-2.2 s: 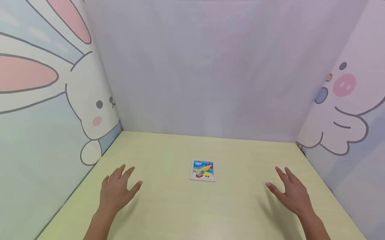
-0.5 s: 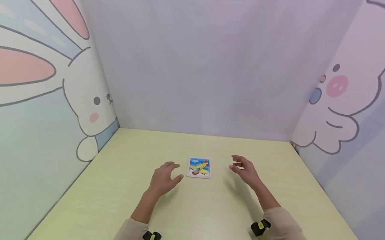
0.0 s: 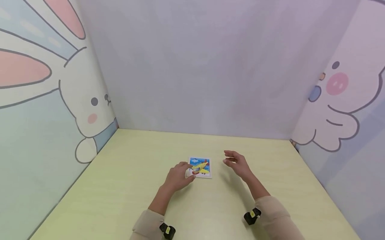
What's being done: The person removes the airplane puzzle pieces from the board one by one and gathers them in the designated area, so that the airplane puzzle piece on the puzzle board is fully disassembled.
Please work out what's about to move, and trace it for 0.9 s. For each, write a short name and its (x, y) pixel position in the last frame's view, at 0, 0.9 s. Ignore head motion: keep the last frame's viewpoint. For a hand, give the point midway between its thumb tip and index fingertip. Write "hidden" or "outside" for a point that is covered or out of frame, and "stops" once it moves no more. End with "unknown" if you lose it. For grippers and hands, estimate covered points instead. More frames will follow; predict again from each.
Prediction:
left hand: (193, 174) (203, 177)
right hand: (225, 158) (207, 153)

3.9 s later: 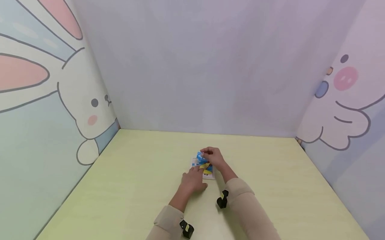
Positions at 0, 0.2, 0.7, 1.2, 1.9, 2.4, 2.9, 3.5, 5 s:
blue corner puzzle piece with white cloud: (200, 156) (203, 156) (215, 158) (222, 159) stops
right hand: (201, 155) (205, 155) (217, 156) (225, 158) (225, 157) (221, 154) (212, 154) (205, 161) (203, 163)

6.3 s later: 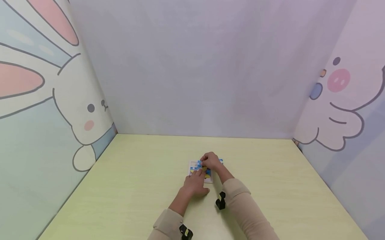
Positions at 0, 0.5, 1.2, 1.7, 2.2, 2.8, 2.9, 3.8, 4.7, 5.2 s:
blue sky edge puzzle piece: (200, 163) (201, 163) (204, 160) (213, 161) (224, 160) (231, 161) (232, 160) (232, 162) stops
right hand: (201, 164) (202, 164) (206, 162) (215, 161) (226, 160) (234, 161) (235, 161) (235, 161) (223, 159) (212, 162)

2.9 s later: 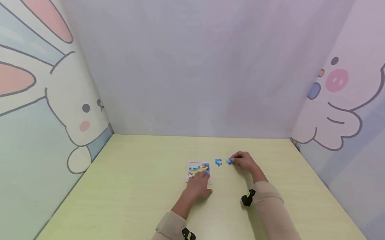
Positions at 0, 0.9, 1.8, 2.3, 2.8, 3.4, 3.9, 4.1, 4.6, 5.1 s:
corner puzzle piece with red and yellow airplane tail: (206, 165) (206, 165) (206, 165) (206, 165) (206, 165) (206, 165) (206, 162) (206, 162) (209, 165) (221, 165)
right hand: (233, 161) (234, 161) (222, 159) (211, 162) (207, 167) (207, 167) (207, 163) (208, 163) (211, 166) (223, 166)

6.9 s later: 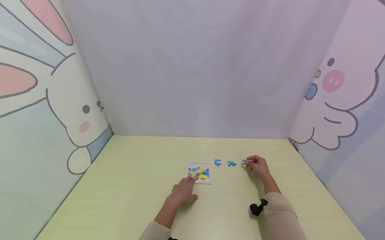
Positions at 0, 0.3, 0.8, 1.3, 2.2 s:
right hand: (248, 163) (250, 164) (252, 164) (245, 166) (212, 168)

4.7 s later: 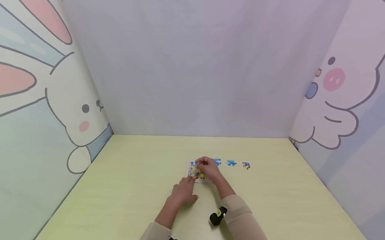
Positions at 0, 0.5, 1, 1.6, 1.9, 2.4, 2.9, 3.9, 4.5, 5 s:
blue puzzle piece with yellow wing tip: (194, 165) (197, 165) (209, 169) (218, 170) (218, 172) (218, 172) (217, 172) hidden hidden hidden
left hand: (196, 190) (196, 190) (196, 190) (195, 190) (196, 191) (196, 190) (196, 189) (203, 191) stops
right hand: (196, 166) (199, 165) (212, 169) (222, 172) (223, 173) (223, 172) (221, 170) (203, 166) (199, 170) (198, 171)

